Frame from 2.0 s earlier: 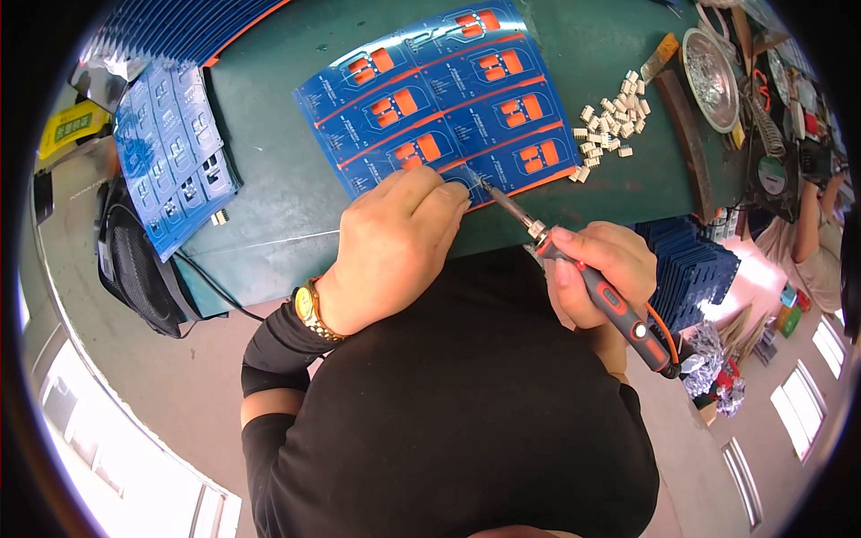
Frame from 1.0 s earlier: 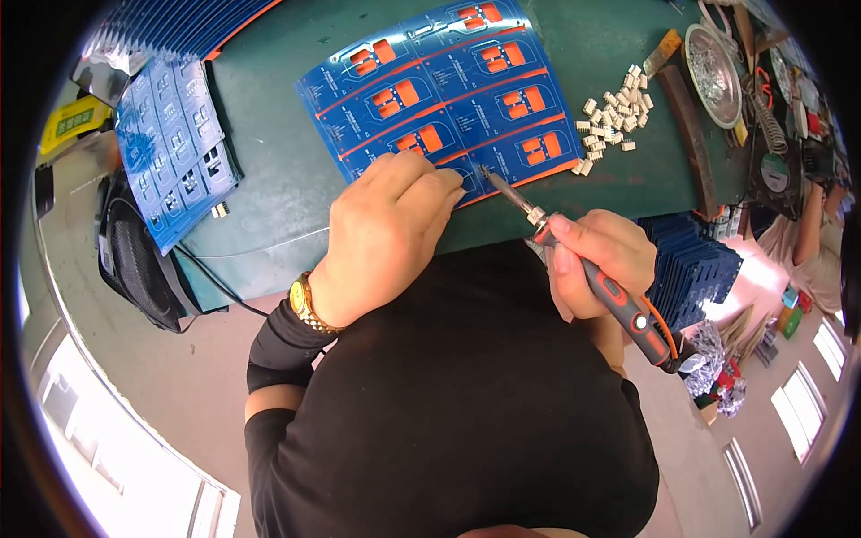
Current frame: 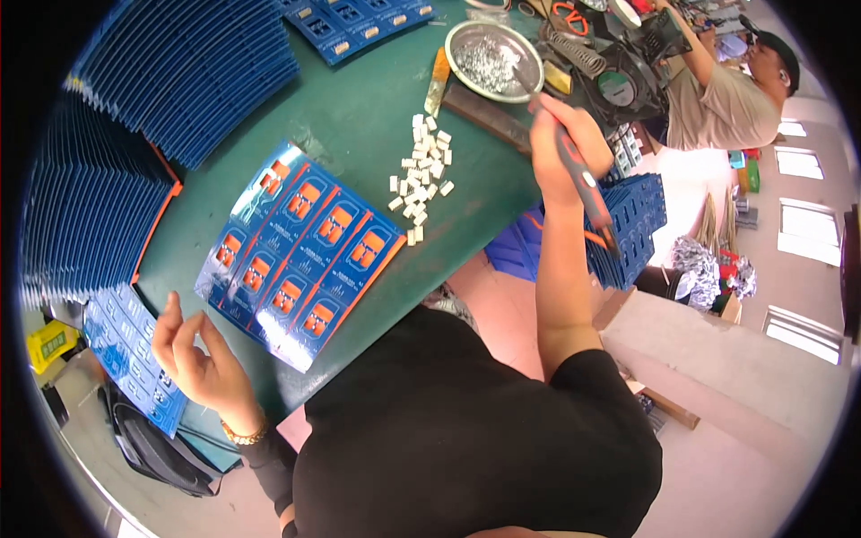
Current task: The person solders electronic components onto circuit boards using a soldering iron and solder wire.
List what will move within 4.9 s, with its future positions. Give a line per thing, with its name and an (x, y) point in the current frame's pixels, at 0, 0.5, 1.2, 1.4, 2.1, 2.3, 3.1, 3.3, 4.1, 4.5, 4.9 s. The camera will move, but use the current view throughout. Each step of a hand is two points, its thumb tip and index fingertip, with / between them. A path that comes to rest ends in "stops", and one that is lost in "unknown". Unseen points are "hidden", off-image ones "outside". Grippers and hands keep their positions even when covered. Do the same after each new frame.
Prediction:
grey and red soldering iron: (568, 155) (628, 98) (611, 88) stops
blue circuit board panel: (299, 256) (300, 251) (285, 263) (299, 282) outside outside outside outside outside outside outside
left hand: (200, 324)/(195, 316) (220, 290)/(192, 267) (196, 314)/(196, 311) (196, 320)/(197, 319) (259, 306)/(256, 300) (206, 314)/(166, 302) (228, 316)/(232, 297) (228, 317)/(231, 298) (226, 330)/(230, 295) (288, 201)/(300, 181) (301, 214)/(314, 201)
right hand: (557, 114)/(559, 99) (620, 78)/(625, 77) (382, 228)/(366, 191) (362, 219)/(348, 187) outside outside (387, 11)/(378, 11) (392, 12)/(379, 7) outside outside outside

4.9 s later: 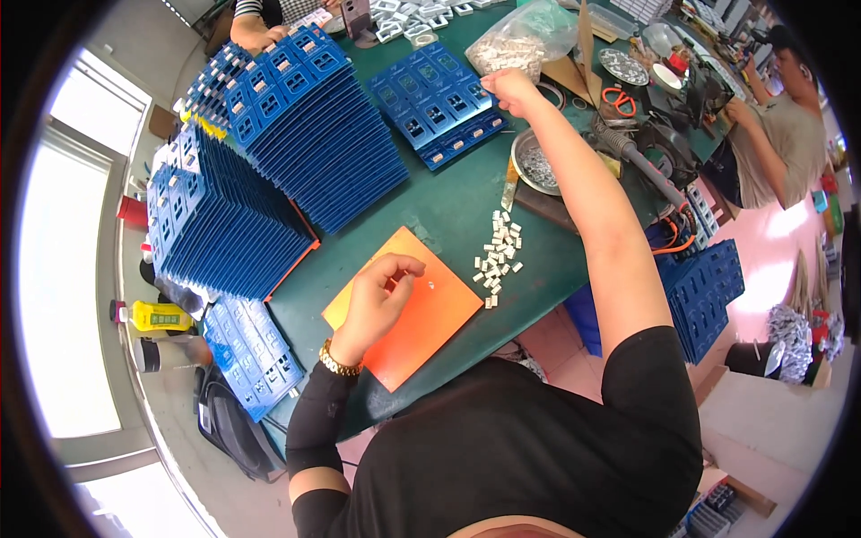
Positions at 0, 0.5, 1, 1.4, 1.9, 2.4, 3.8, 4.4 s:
blue circuit board panel: (430, 93) (440, 114) (443, 113) (434, 116) (428, 117) (433, 113) stops
left hand: (409, 279)/(419, 271) (408, 325)/(419, 318) (402, 335)/(413, 329) (390, 336)/(399, 330) (365, 337)/(371, 333) (363, 335)/(369, 331) (363, 341)/(367, 335) (372, 360)/(373, 334)
right hand: (478, 83)/(475, 84) (486, 97)/(483, 100) (484, 107)/(486, 91) (473, 152)/(435, 119) (465, 145)/(447, 136) (443, 148)/(424, 125) (457, 101)/(465, 85) (457, 257)/(423, 270)

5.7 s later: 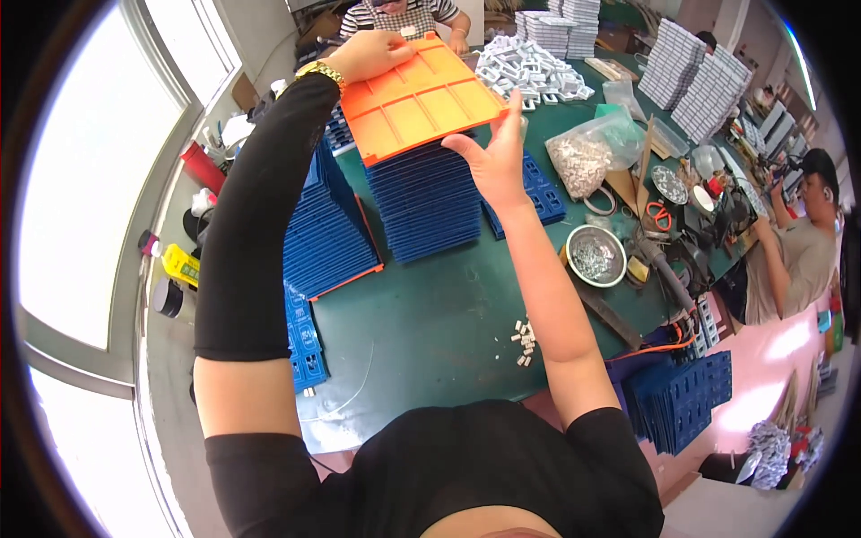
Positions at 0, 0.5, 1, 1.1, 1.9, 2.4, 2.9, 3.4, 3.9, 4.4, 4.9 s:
orange plastic tray: (418, 100) (417, 94) (409, 108) (412, 107) (414, 109) (416, 111) (407, 106) (399, 107) (382, 254) (390, 322) (381, 344)
blue circuit board panel: hidden hidden hidden hidden hidden hidden hidden (406, 135) (433, 329) (453, 368) (457, 326)
left hand: (416, 50)/(407, 44) (425, 55)/(406, 57) (412, 73)/(387, 73) (414, 73)/(389, 74) (417, 74)/(395, 75) (419, 74)/(397, 76) (407, 70)/(389, 72) (396, 54)/(371, 61) (331, 180)/(336, 195) (330, 270)/(342, 269) (316, 301)/(329, 302)
right hand: (446, 131)/(520, 86) (441, 118)/(476, 88) (433, 123)/(463, 99) (434, 124)/(464, 99) (443, 166)/(448, 138) (441, 158)/(438, 139) (426, 147)/(437, 127) (430, 136)/(419, 134) (473, 258)/(447, 232) (469, 330)/(444, 294) (447, 354)/(424, 337)

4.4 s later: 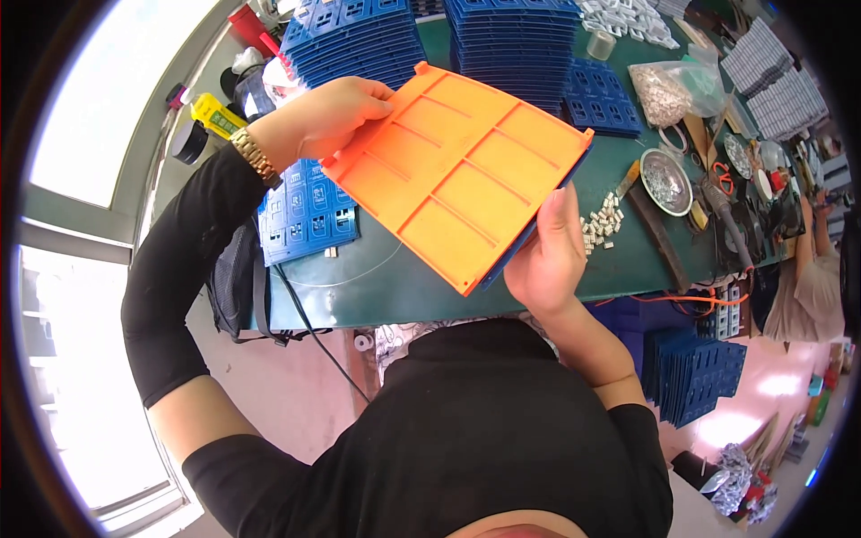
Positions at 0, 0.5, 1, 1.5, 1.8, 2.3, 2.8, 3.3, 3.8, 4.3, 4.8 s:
orange plastic tray: (457, 172) (434, 203) (449, 226) (454, 243) (463, 240) (481, 190) (493, 220) stops
blue circuit board panel: (518, 242) (525, 201) (525, 246) hidden hidden hidden (492, 213) stops
left hand: (393, 108)/(405, 115) (364, 148)/(378, 155) (373, 196)/(393, 204) (376, 227)/(396, 228) (390, 237)/(404, 234) (391, 210)/(399, 190) (428, 242)/(439, 233) (414, 255)/(443, 241) (419, 254)/(443, 241) (415, 257)/(439, 243) (411, 225)/(421, 203)
right hand: (561, 188)/(533, 148) (515, 223)/(489, 202) (514, 252)/(507, 222) (502, 286)/(503, 250) (509, 259)/(507, 230) (535, 209)/(536, 176) (549, 206)/(521, 192) (546, 214)/(517, 199) (643, 225)/(645, 199) (727, 212)/(732, 207) (742, 229)/(741, 221)

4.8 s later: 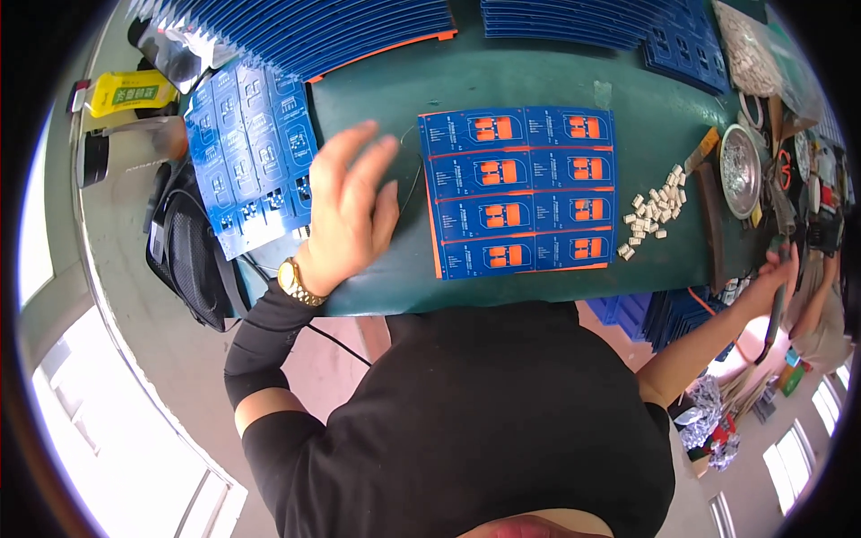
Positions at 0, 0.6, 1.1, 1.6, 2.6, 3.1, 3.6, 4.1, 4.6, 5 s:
grey and red soldering iron: (782, 266) (719, 249) (608, 218) (659, 204) (613, 228) (610, 228) (613, 235) (613, 240) (606, 264) (603, 272)
thin solder wire: (412, 186) (408, 125) (373, 258) (376, 228) (369, 220) (373, 215) (378, 209) (376, 217) (382, 227) (390, 217)
left hand: (406, 192)/(419, 165) (397, 136)/(394, 136) (491, 221)/(486, 223) (500, 221)/(512, 224) (471, 164)/(472, 162) (480, 162)/(481, 161) (491, 163)/(488, 168) (487, 173)/(485, 174) (491, 188)/(495, 190) (499, 191)/(502, 191)
right hand: (792, 260)/(793, 244) (710, 269)/(734, 217) (528, 242)/(570, 197) (607, 199)/(670, 159) (586, 186)/(587, 163) (582, 188)/(582, 164) (581, 196)/(583, 169) (585, 207)/(593, 181) (583, 231)/(589, 204) (580, 240)/(589, 212)

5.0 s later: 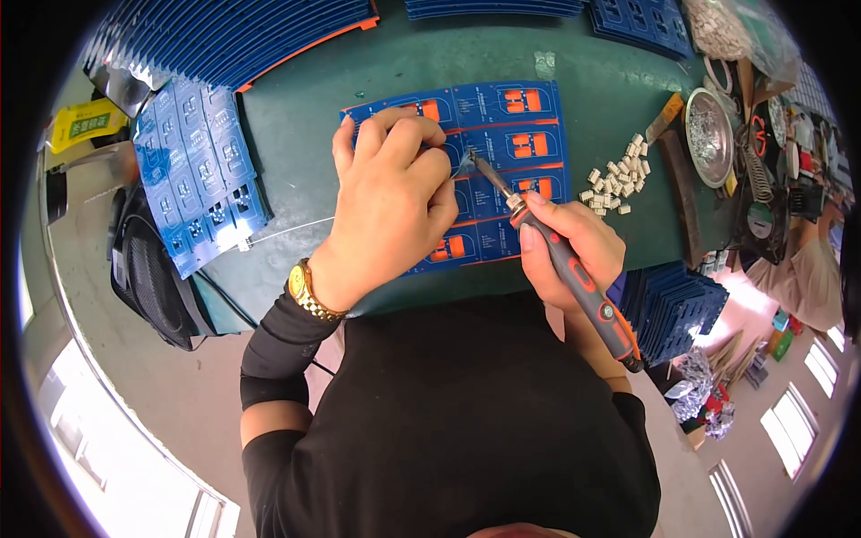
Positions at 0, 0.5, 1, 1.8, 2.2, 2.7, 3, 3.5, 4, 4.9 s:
grey and red soldering iron: (560, 256) (561, 258) (581, 266) (560, 284) (561, 293) (555, 299) (557, 298) (565, 284) (568, 294) (560, 323)
thin solder wire: (320, 221) (327, 213) (311, 237) (310, 288) (302, 290) (327, 268) (320, 267) (367, 287) (364, 296) (330, 304)
left hand: (435, 180)/(435, 179) (442, 178)/(445, 171) (440, 213)/(448, 203) (438, 216)/(442, 214) (444, 215)/(447, 215) (451, 210)/(454, 209) (444, 220)/(448, 214) (510, 302)/(500, 292) (488, 303)/(488, 298) (437, 250)/(442, 254)
right hand: (528, 223)/(533, 192) (524, 233)/(529, 201) (552, 252)/(571, 221) (530, 262)/(542, 237) (530, 267)/(540, 242) (526, 277)/(536, 251) (529, 280)/(542, 254) (515, 291)/(538, 272) (513, 294)/(536, 282) (534, 296)/(543, 290)

